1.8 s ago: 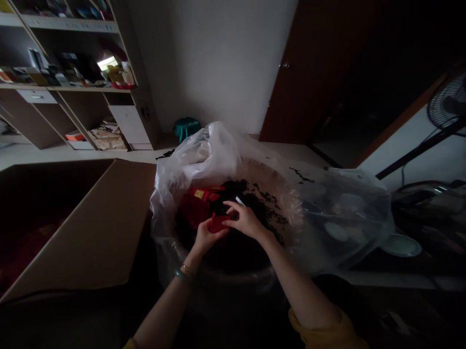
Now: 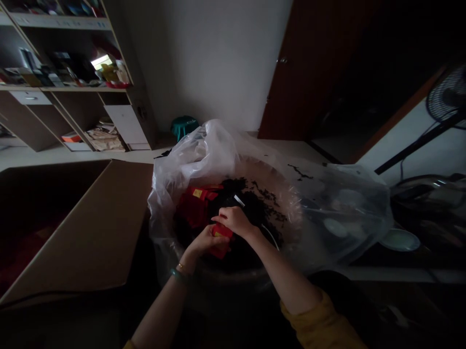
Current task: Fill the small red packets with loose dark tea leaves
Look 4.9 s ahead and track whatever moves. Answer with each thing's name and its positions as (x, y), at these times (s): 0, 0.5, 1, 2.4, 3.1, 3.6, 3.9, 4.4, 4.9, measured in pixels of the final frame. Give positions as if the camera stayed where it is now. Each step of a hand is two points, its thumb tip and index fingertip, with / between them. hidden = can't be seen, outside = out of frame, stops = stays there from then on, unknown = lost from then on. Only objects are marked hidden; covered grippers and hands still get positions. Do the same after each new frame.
red tea packet with gold label: (221, 239) (217, 229) (218, 228) (219, 234) (215, 240) (215, 241) (217, 239) (218, 234) (220, 230)
black corded handheld heat sealer: (243, 205) (241, 205) (243, 202) (229, 217) (225, 223) (225, 223) (229, 218) (240, 213) (239, 210)
left hand: (229, 239)/(229, 235) (226, 228)/(225, 222) (227, 230)/(225, 225) (229, 235)/(228, 229) (220, 224)/(219, 221) (220, 223)/(219, 220) (226, 227)/(220, 213) (216, 216)/(215, 225) (212, 214)/(219, 219)
right hand: (210, 219)/(220, 223) (238, 211)/(244, 204) (243, 212)/(241, 201) (231, 223)/(228, 214) (223, 228)/(220, 222) (221, 227)/(220, 220) (225, 224)/(225, 217) (233, 216)/(236, 212) (228, 209)/(223, 212)

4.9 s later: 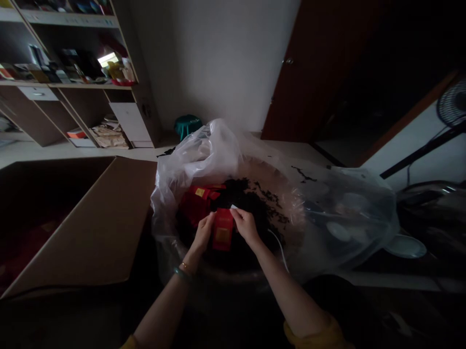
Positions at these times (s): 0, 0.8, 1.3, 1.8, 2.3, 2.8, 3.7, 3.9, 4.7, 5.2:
red tea packet with gold label: (223, 230) (218, 201) (194, 215) hidden hidden hidden hidden hidden hidden hidden
red tea packet with gold label: hidden hidden hidden hidden hidden (194, 205) (220, 221) (220, 222) (227, 226) (227, 228)
left hand: (216, 213)/(222, 219) (194, 211)/(191, 205) (183, 218)/(175, 214) (183, 219)/(174, 216) (184, 219)/(175, 215) (189, 215)/(179, 211) (218, 227)/(213, 216) (219, 225)/(212, 217) (223, 232)/(230, 215) (222, 234)/(229, 219)
right hand: (231, 209)/(226, 212) (222, 200)/(222, 195) (190, 214)/(190, 207) (186, 216)/(188, 214) (186, 216)/(189, 214) (197, 203)/(194, 202) (227, 217)/(230, 224) (222, 220)/(225, 226) (228, 217)/(217, 220) (231, 216)/(217, 222)

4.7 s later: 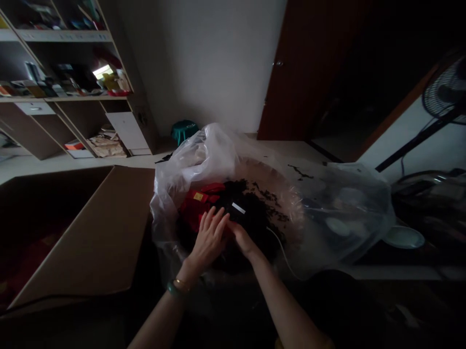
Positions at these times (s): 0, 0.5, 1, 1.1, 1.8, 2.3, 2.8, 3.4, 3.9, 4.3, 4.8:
red tea packet with gold label: (226, 229) (226, 230) (215, 222) (209, 221) (201, 219) (202, 219) (203, 220) (214, 219) stops
left hand: (223, 235)/(228, 218) (222, 237)/(228, 221) (215, 226)/(215, 215) (212, 222)/(209, 212) (207, 218)/(199, 210) (208, 219)/(200, 211) (209, 220)/(202, 212) (218, 223)/(211, 212) (218, 223)/(209, 211) (218, 223)/(210, 212) (220, 221)/(214, 209)
right hand: (227, 219)/(216, 223) (229, 218)/(216, 225) (243, 206)/(230, 217) (232, 213)/(226, 218) (210, 236)/(212, 220) (213, 243)/(209, 232) (219, 232)/(215, 226) (215, 199)/(218, 197) (215, 211)/(213, 212) (215, 215)/(212, 210) (239, 257)/(231, 226)

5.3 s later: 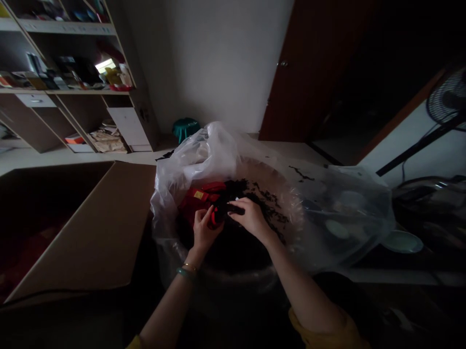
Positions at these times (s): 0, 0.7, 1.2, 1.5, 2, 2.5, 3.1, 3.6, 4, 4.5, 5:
red tea packet with gold label: (216, 217) (213, 220) (224, 218) (220, 227) (222, 227) (220, 225) (232, 217) (223, 234) (219, 228) (217, 228) (217, 231)
black corded handheld heat sealer: (241, 202) (241, 202) (241, 202) (241, 202) (241, 202) (241, 202) (241, 202) (241, 202) (245, 205) (244, 204) (230, 215)
left hand: (220, 221)/(213, 205) (219, 225)/(212, 204) (227, 230)/(221, 223) (230, 235)/(226, 226) (229, 235)/(225, 225) (228, 233)/(223, 223) (212, 217)/(210, 209) (228, 231)/(225, 222) (229, 234)/(225, 226) (227, 228)/(223, 224) (227, 229)/(223, 225)
right hand: (229, 213)/(226, 204) (214, 228)/(215, 228) (224, 218)/(228, 220) (219, 219)/(224, 227) (221, 212)/(219, 212) (224, 217)/(220, 215) (243, 207)/(236, 206) (221, 216)/(221, 216) (235, 208)/(238, 202) (241, 212)/(243, 204) (231, 224)/(230, 212)

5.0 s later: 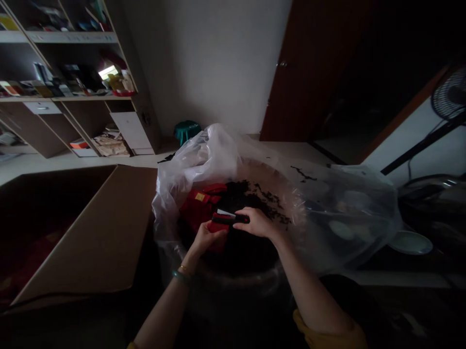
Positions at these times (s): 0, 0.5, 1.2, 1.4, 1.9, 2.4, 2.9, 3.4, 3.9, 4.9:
black corded handheld heat sealer: (231, 217) (232, 214) (236, 216) (233, 220) (231, 223) (233, 217) (244, 211) stops
left hand: (228, 231)/(224, 227) (230, 234)/(226, 224) (229, 233)/(227, 225) (223, 224)/(222, 213) (226, 222)/(224, 219) (231, 227)/(222, 210) (221, 215)/(220, 220) (217, 216)/(222, 217) (179, 216)/(182, 214) (215, 220)/(214, 216)
right hand: (232, 226)/(231, 214) (234, 219)/(232, 213) (237, 221)/(235, 215) (235, 224)/(232, 218) (229, 226)/(227, 222) (231, 222)/(229, 214) (236, 214)/(237, 209) (226, 220)/(224, 218) (217, 202)/(218, 195) (222, 215)/(219, 214)

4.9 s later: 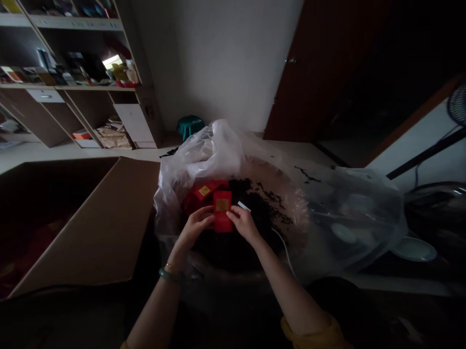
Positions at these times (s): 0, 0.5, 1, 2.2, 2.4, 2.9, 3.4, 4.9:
red tea packet with gold label: (223, 210) (221, 215) (225, 230) (231, 220) (231, 216) (236, 223) (235, 228) (206, 210)
left hand: (217, 217)/(216, 212) (214, 213)/(209, 208) (224, 222)/(224, 229) (221, 229)/(225, 215) (227, 227)/(232, 206) (234, 230)/(239, 213) (236, 235)/(237, 218) (212, 215)/(205, 202)
right hand: (225, 212)/(221, 211) (235, 216)/(233, 213) (233, 219)/(228, 208) (233, 220)/(228, 222) (236, 213)/(231, 218) (237, 216)/(229, 217) (239, 216)/(226, 222) (207, 224)/(215, 206)

